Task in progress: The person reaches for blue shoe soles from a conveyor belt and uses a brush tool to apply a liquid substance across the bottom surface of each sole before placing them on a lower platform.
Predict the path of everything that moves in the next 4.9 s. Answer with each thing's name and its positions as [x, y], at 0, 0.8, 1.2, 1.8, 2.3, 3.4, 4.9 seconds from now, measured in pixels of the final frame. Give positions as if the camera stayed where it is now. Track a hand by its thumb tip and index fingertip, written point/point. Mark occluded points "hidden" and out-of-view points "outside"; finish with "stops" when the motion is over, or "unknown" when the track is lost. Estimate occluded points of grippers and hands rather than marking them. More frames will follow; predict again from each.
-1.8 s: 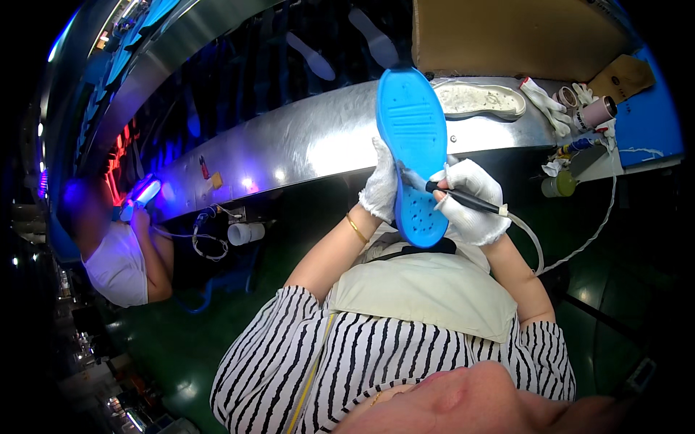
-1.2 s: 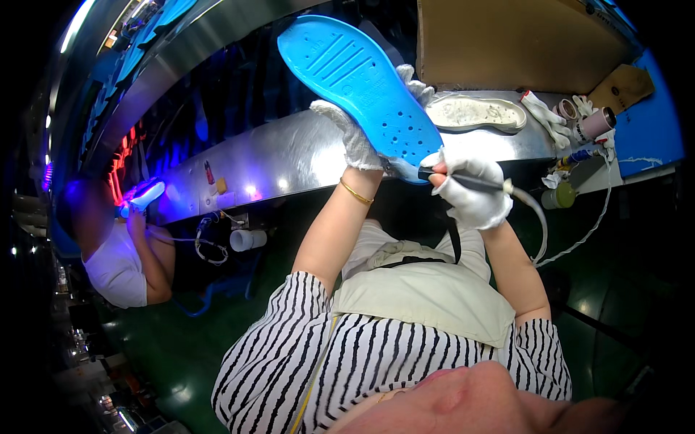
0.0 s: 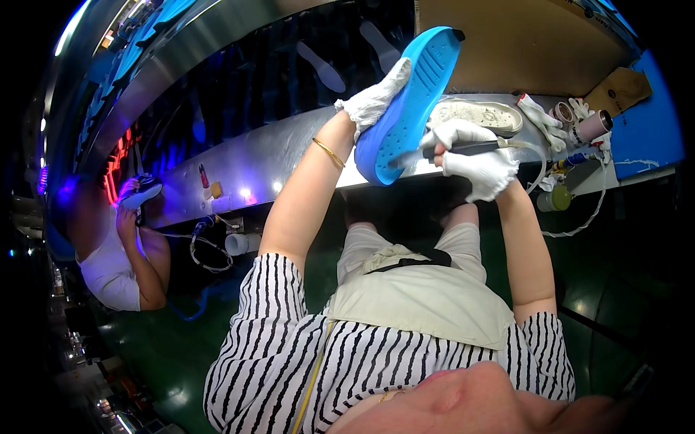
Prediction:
black brush with hose: [456, 150] [471, 132] [473, 124] [456, 166] [443, 183] [449, 170] [451, 163]
blue shoe sole: [408, 106] [346, 94] [424, 170] [412, 150] [390, 132] [382, 87] [436, 119]
left hand: [403, 59]/[425, 82] [316, 66]/[370, 68] [393, 132]/[435, 130] [370, 120]/[419, 115] [348, 108]/[395, 101] [334, 103]/[395, 74] [406, 80]/[426, 95]
right hand: [441, 166]/[438, 156] [460, 137]/[465, 125] [454, 127]/[459, 118] [437, 171]/[438, 155] [430, 185]/[429, 172] [432, 178]/[433, 168] [441, 179]/[435, 169]

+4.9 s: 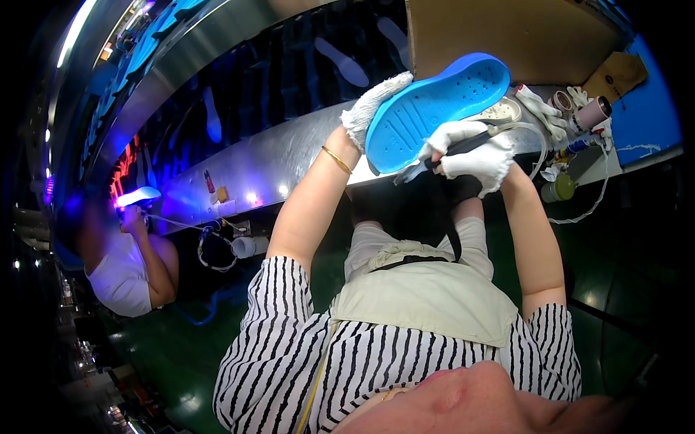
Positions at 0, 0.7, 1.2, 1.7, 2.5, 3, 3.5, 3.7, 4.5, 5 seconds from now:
black brush with hose: [451, 151] [467, 146] [443, 176] [458, 140] [465, 117] [525, 118] [522, 120] [514, 116] [491, 112] [483, 123]
blue shoe sole: [434, 111] [430, 131] [402, 95] [411, 110] [401, 119] [357, 52] outside outside stops
blue shoe sole: hidden hidden hidden hidden hidden outside outside outside [163, 24] [137, 18]
left hand: [402, 74]/[423, 88] [415, 90]/[434, 111] [358, 93]/[412, 87] [373, 110]/[411, 100] [371, 110]/[413, 108] [302, 49]/[378, 42] outside outside [178, 33]/[177, 22] [100, 44]/[122, 27]
right hand: [442, 167]/[435, 157] [468, 161]/[462, 150] [429, 180]/[430, 170] [435, 148]/[437, 136] [448, 126]/[444, 114] [509, 128]/[516, 113] [508, 125]/[516, 109] [501, 122]/[507, 107] [476, 116]/[481, 101] [472, 129]/[476, 120]

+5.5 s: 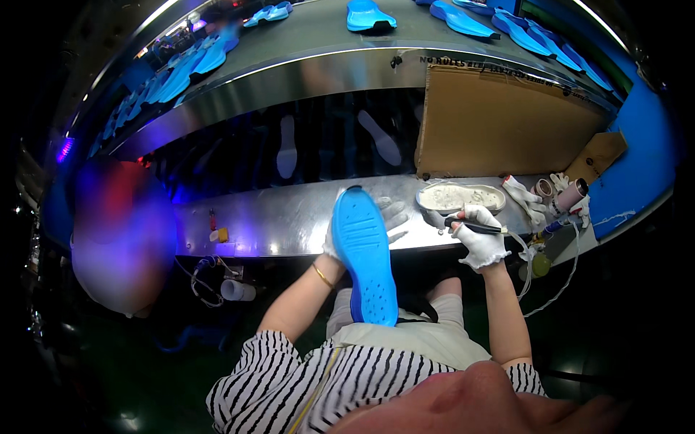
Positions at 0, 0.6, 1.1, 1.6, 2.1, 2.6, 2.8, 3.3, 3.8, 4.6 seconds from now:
black brush with hose: [469, 226] [452, 207] [448, 209] [425, 241] [446, 251] [433, 240] [429, 241] [444, 228] [441, 229] [441, 223]
blue shoe sole: [365, 255] [415, 241] [414, 241] [398, 243] [403, 251] [389, 200] [377, 185] [358, 165] [411, 170] [397, 190]
left hand: [334, 191]/[385, 192] [366, 207]/[415, 198] [373, 212]/[417, 204] [358, 205]/[401, 199] [378, 231]/[419, 238] [355, 193]/[413, 187] [346, 187]/[403, 172] [318, 182]/[394, 148] [377, 168]/[422, 162] [396, 154]/[414, 171]
right hand: [455, 225]/[459, 218] [436, 208]/[443, 198] [434, 211]/[439, 203] [411, 242]/[416, 232] [434, 254]/[437, 248] [423, 238]/[428, 235] [417, 239]/[420, 234] [428, 232]/[432, 224] [428, 238]/[429, 231] [431, 231]/[430, 225]

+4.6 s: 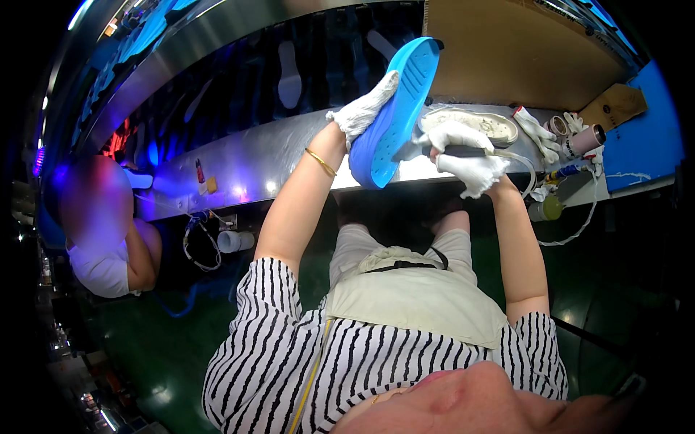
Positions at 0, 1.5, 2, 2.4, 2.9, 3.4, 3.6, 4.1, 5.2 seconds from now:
black brush with hose: [451, 152] [434, 181] [441, 181] [450, 171] [443, 178] [440, 178] [445, 175] [450, 177] [450, 171]
blue shoe sole: [396, 113] [395, 152] [384, 142] [404, 119] [380, 101] [375, 94] [381, 95] [388, 91] [433, 145]
left hand: [393, 72]/[416, 94] [360, 125]/[404, 118] [342, 116]/[390, 108] [352, 127]/[414, 115] [335, 118]/[395, 91] [325, 110]/[386, 81] [329, 104]/[389, 76] [324, 86]/[401, 71] [420, 108]/[434, 123]
right hand: [439, 161]/[437, 155] [423, 184]/[423, 170] [424, 185]/[424, 175] [438, 174]/[439, 165] [424, 181]/[424, 174] [426, 180]/[425, 172] [428, 176]/[427, 170] [439, 183]/[441, 171] [439, 188]/[435, 178]

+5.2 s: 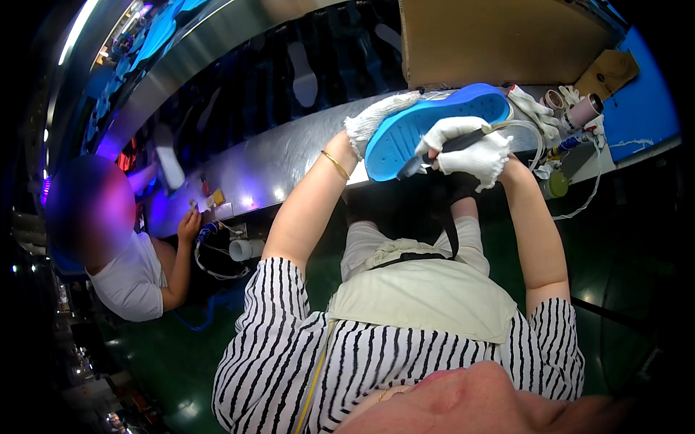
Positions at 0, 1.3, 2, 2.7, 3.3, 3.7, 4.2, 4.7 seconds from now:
black brush with hose: [447, 148] [426, 166] [460, 80] [470, 162] [429, 144] [528, 116] [505, 114] [483, 98]
blue shoe sole: [429, 127] [390, 102] [419, 130] [385, 118] [390, 130] outside outside outside
left hand: [411, 92]/[428, 107] [349, 111]/[397, 96] [373, 120]/[429, 119] [346, 113]/[389, 104] [340, 130]/[392, 119] outside outside [214, 7]/[206, 2]
right hand: [438, 166]/[433, 156] [411, 164]/[411, 156] [444, 82]/[446, 76] [462, 168]/[457, 157] [419, 134]/[416, 126] [510, 121]/[525, 106] [493, 117]/[503, 102] [472, 104]/[477, 88]

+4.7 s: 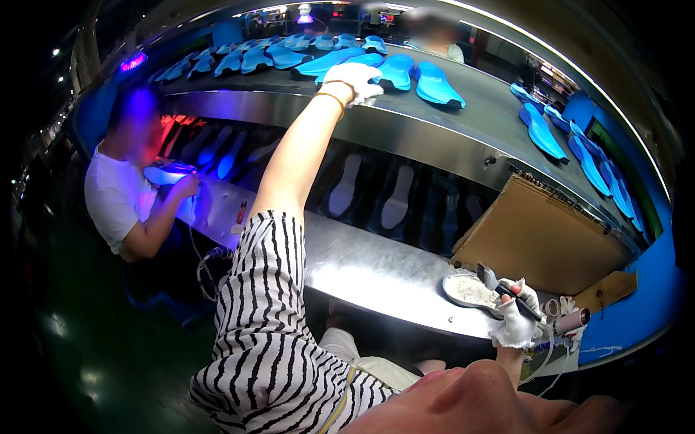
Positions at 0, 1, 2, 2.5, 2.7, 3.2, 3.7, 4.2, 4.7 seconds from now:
black brush with hose: [513, 297] [493, 310] [481, 305] [457, 319] [443, 327] [453, 343] [462, 335] [461, 327] [465, 323]
blue shoe sole: [356, 65] [377, 82] [441, 330] [430, 323] [423, 322] [425, 325] [441, 293] [433, 259] [460, 253]
left hand: [382, 91]/[377, 78] [325, 37]/[341, 37] [413, 283]/[446, 287] [405, 278]/[438, 284] [400, 274]/[433, 282] [406, 283]/[441, 303] [412, 270]/[454, 287] [384, 247]/[457, 243] [409, 246]/[474, 243]
right hand: [503, 299]/[513, 289] [484, 309]/[490, 303] [468, 299]/[475, 295] [448, 316]/[457, 306] [437, 324]/[444, 314] [441, 342]/[446, 335] [449, 331]/[451, 328] [453, 323]/[456, 319] [453, 323]/[459, 318]

